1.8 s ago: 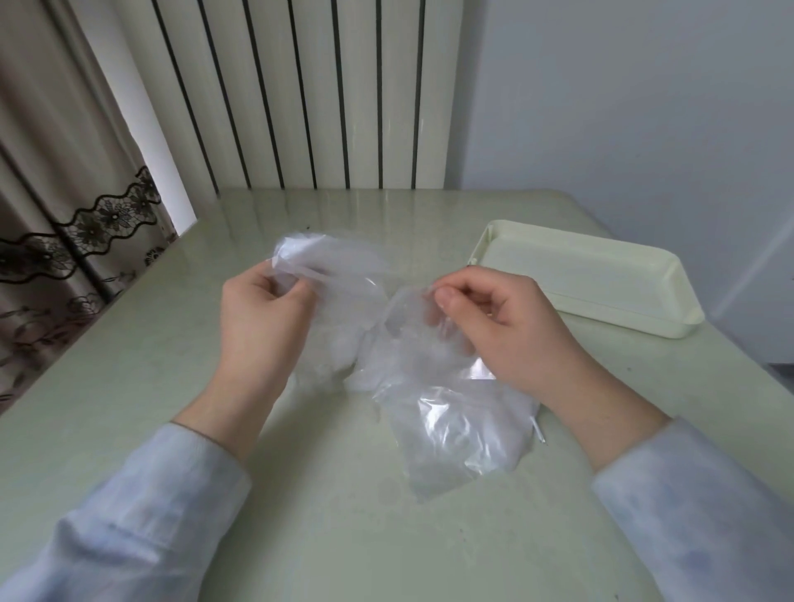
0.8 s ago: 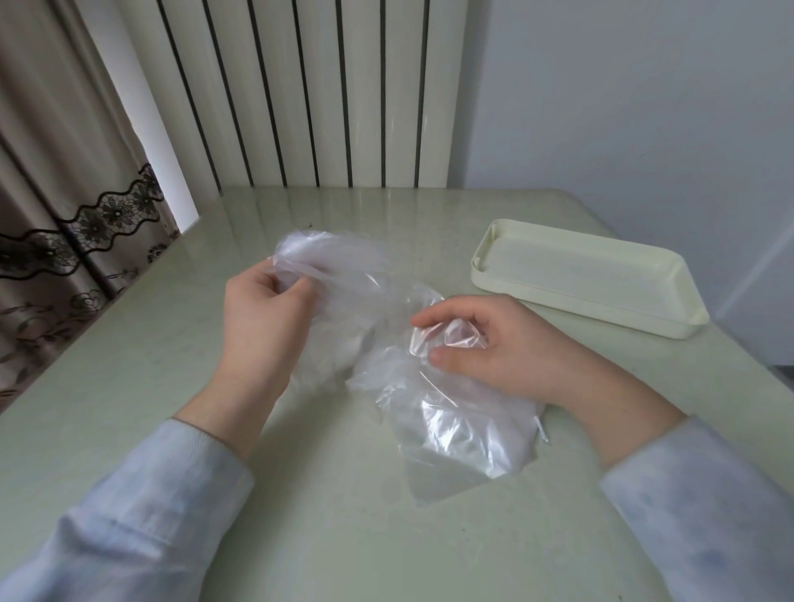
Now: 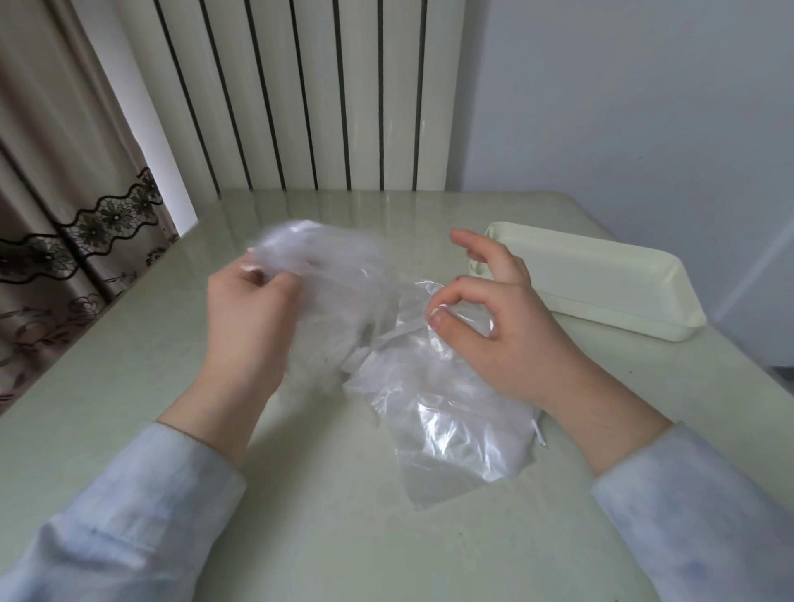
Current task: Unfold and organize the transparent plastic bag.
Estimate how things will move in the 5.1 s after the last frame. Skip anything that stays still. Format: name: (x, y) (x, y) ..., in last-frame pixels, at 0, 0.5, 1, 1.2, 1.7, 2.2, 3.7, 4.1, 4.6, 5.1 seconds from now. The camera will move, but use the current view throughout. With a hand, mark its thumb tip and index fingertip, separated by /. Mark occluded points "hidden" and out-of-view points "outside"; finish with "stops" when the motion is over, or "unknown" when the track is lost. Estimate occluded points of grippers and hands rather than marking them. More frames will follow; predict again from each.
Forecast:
bunch of clear plastic gloves: (329, 295) (351, 352) (376, 392) (380, 396) (394, 390) (402, 391) (326, 316) (329, 316) stops
clear plastic glove: (440, 397) (451, 371) (454, 405) (451, 409) (444, 408) (435, 403) hidden hidden hidden hidden
clear plastic glove: hidden hidden hidden hidden hidden hidden (431, 360) (422, 366) (406, 374) (410, 378)
left hand: (288, 285)/(297, 284) (350, 300)/(345, 310) (384, 330)/(392, 324) (386, 338)/(393, 331) (400, 342)/(407, 328) (386, 300)/(395, 330) (309, 257)/(318, 258) (314, 262)/(326, 266) stops
right hand: (429, 315)/(426, 322) (469, 269)/(468, 254) (430, 327)/(430, 302) (444, 347)/(433, 302) (429, 299)/(424, 307) (431, 291)/(427, 294) (435, 310)/(429, 305) (437, 321)/(431, 319) (454, 365)/(410, 334) (439, 335)/(428, 334)

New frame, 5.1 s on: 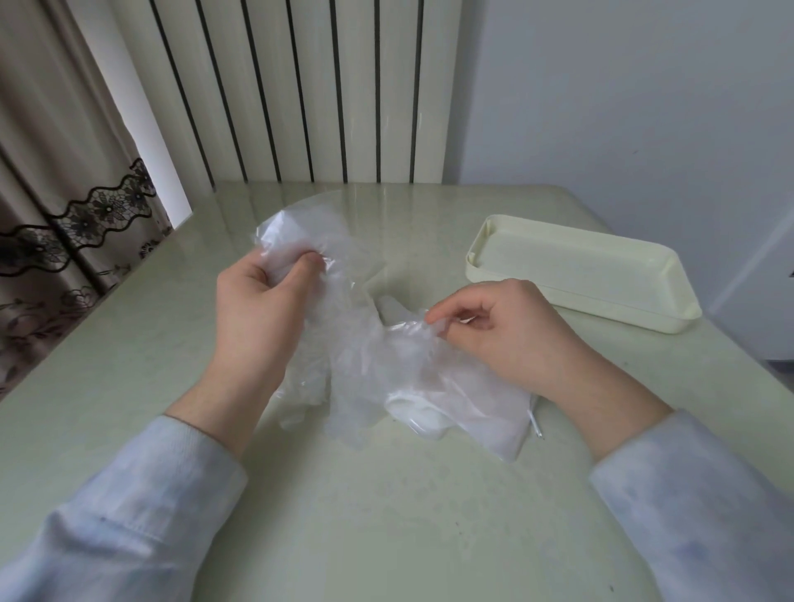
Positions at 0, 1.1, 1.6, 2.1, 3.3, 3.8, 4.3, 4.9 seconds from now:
bunch of clear plastic gloves: (328, 310) (332, 314) (365, 331) (378, 341) (345, 323) (346, 326) (349, 327) (354, 328)
clear plastic glove: (407, 370) (412, 389) (427, 412) (428, 410) (434, 445) hidden hidden hidden
clear plastic glove: hidden hidden hidden hidden hidden (441, 365) (448, 365) (450, 409)
left hand: (312, 254)/(323, 260) (338, 262)/(350, 267) (404, 288)/(401, 297) (384, 271)/(392, 320) (323, 251)/(338, 257) (325, 255)/(338, 262) (331, 257)/(346, 263) (335, 258)/(348, 261)
right hand: (436, 327)/(425, 326) (446, 296)/(449, 288) (433, 266)/(438, 264) (433, 260)/(438, 276) (442, 379)/(413, 325) (460, 350)/(418, 321) (439, 315)/(430, 315) (440, 397)/(418, 372)

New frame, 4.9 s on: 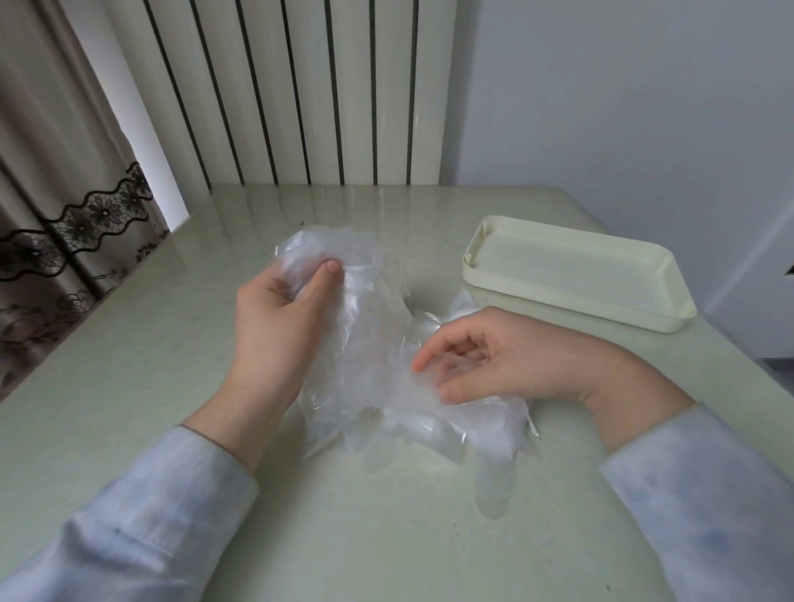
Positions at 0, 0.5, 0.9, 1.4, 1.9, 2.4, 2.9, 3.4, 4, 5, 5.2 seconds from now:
bunch of clear plastic gloves: (351, 330) (345, 323) (350, 330) (364, 336) (382, 353) (384, 355) (375, 356) (369, 355) (383, 355) (361, 334) (362, 338)
clear plastic glove: (447, 410) (438, 395) (453, 396) (432, 389) (432, 390) (437, 397) (437, 396) (439, 376) (418, 389) (435, 436) (426, 444)
left hand: (331, 261)/(344, 263) (335, 262)/(347, 266) (337, 262)/(349, 272) (373, 280)/(387, 277) (400, 294)/(416, 303) (396, 291)/(406, 316) (380, 285)/(355, 323) (378, 281)/(360, 319) (391, 288)/(410, 284) (342, 270)/(335, 290) (340, 270)/(335, 293)
right hand: (437, 398)/(415, 373) (423, 329)/(461, 328) (439, 274)/(461, 318) (467, 257)/(454, 273) (435, 257)/(432, 261) (446, 253)/(433, 282) (437, 315)/(442, 282) (448, 280)/(444, 276) (397, 293)/(414, 317) (427, 366)/(432, 357) (443, 463)/(412, 417)

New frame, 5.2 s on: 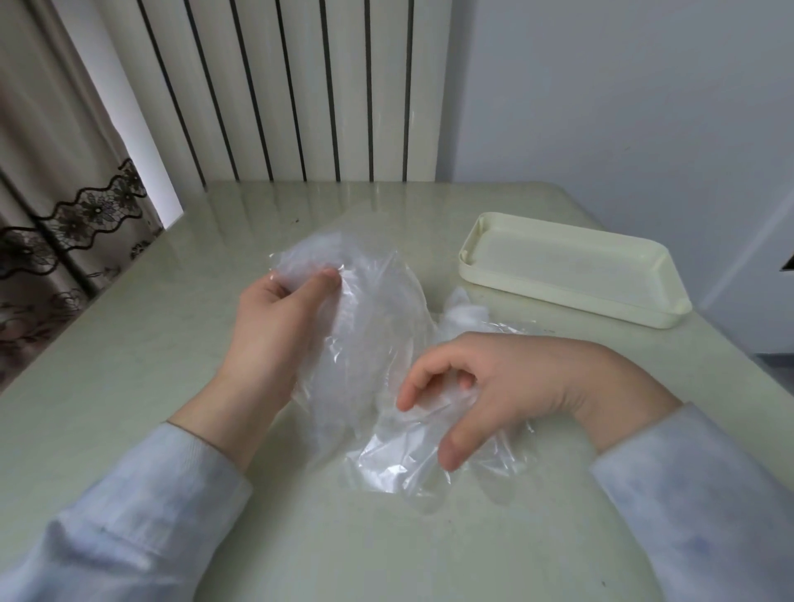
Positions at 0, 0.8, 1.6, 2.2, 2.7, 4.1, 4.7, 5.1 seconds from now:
bunch of clear plastic gloves: (357, 335) (350, 336) (357, 340) (355, 340) (362, 340) (368, 354) stops
clear plastic glove: (422, 441) (434, 365) (419, 362) hidden hidden hidden hidden hidden
left hand: (335, 267)/(329, 290) (342, 273)/(342, 289) (352, 277)/(356, 296) (342, 269)/(340, 291) (366, 279)/(367, 294) (362, 290)/(371, 300) (387, 291)/(380, 312) (377, 292)/(382, 302)
right hand: (438, 459)/(408, 414) (434, 348)/(414, 292) (422, 315)/(432, 347) (429, 445)/(403, 390) (430, 268)/(428, 317) (422, 322)/(409, 286) (419, 348)/(416, 330) (424, 428)/(424, 407)

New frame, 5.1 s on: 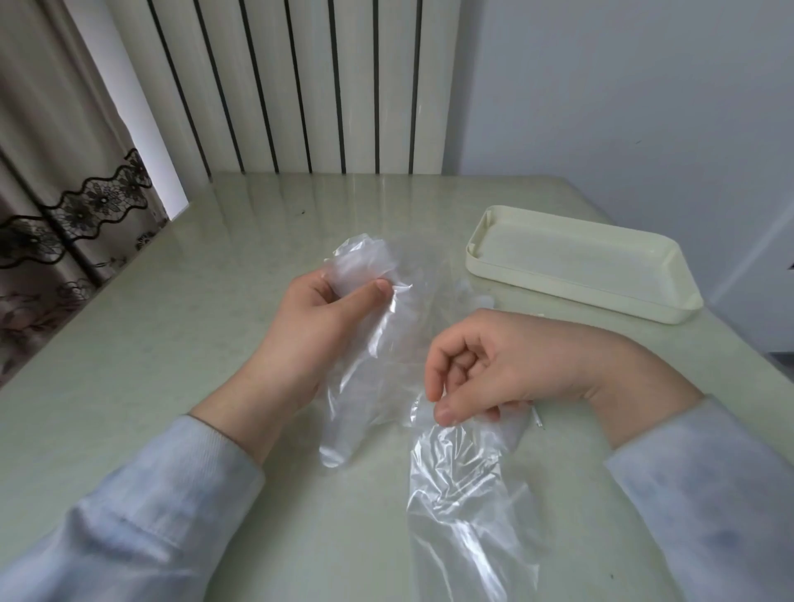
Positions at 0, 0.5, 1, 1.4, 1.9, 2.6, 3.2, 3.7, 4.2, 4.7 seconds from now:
bunch of clear plastic gloves: (378, 341) (379, 342) (372, 342) (376, 342) (378, 352) (394, 354) (402, 358) (404, 351) (403, 358) (397, 386)
clear plastic glove: (469, 503) (474, 493) (435, 455) (445, 412) (438, 390) (432, 384) (434, 385) hidden hidden hidden
left hand: (386, 283)/(391, 293) (384, 284)/(388, 297) (380, 281)/(387, 294) (382, 284)/(386, 296) (403, 300)/(414, 310) (397, 289)/(417, 298) (392, 276)/(431, 296) (414, 308)/(403, 340) (416, 312)/(423, 317) (394, 302)/(364, 331)
right hand: (432, 419)/(432, 399) (438, 396)/(423, 396) (458, 343)/(417, 337) (417, 315)/(435, 316) (423, 294)/(428, 291) (427, 274)/(438, 297) (419, 274)/(431, 298) (447, 253)/(451, 273) (422, 312)/(426, 259) (421, 322)/(415, 308)

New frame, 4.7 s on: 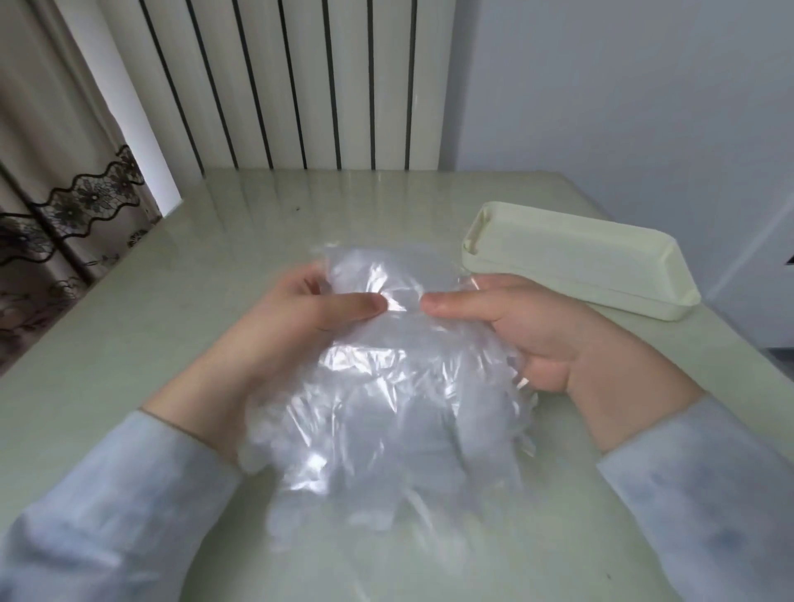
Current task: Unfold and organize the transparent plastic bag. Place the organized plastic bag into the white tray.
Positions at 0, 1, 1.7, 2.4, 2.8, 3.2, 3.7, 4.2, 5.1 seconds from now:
bunch of clear plastic gloves: (391, 385) (404, 343) (479, 288) (578, 173) (593, 180) (569, 244) (568, 240) (571, 241) (613, 235)
left hand: (388, 300)/(356, 329) (391, 293)/(382, 293) (491, 209)/(501, 164) (526, 181)/(542, 197) (549, 160)/(537, 163) (542, 202)/(505, 185) (505, 203)/(488, 184) (420, 250)/(426, 235) (584, 179)/(581, 169)
right hand: (416, 320)/(410, 305) (425, 275)/(424, 252) (499, 188)/(513, 192) (641, 97)/(642, 97) (649, 172)/(654, 160) (623, 245)/(609, 229) (645, 227)/(642, 229) (644, 240)/(654, 229) (666, 156)/(665, 141)

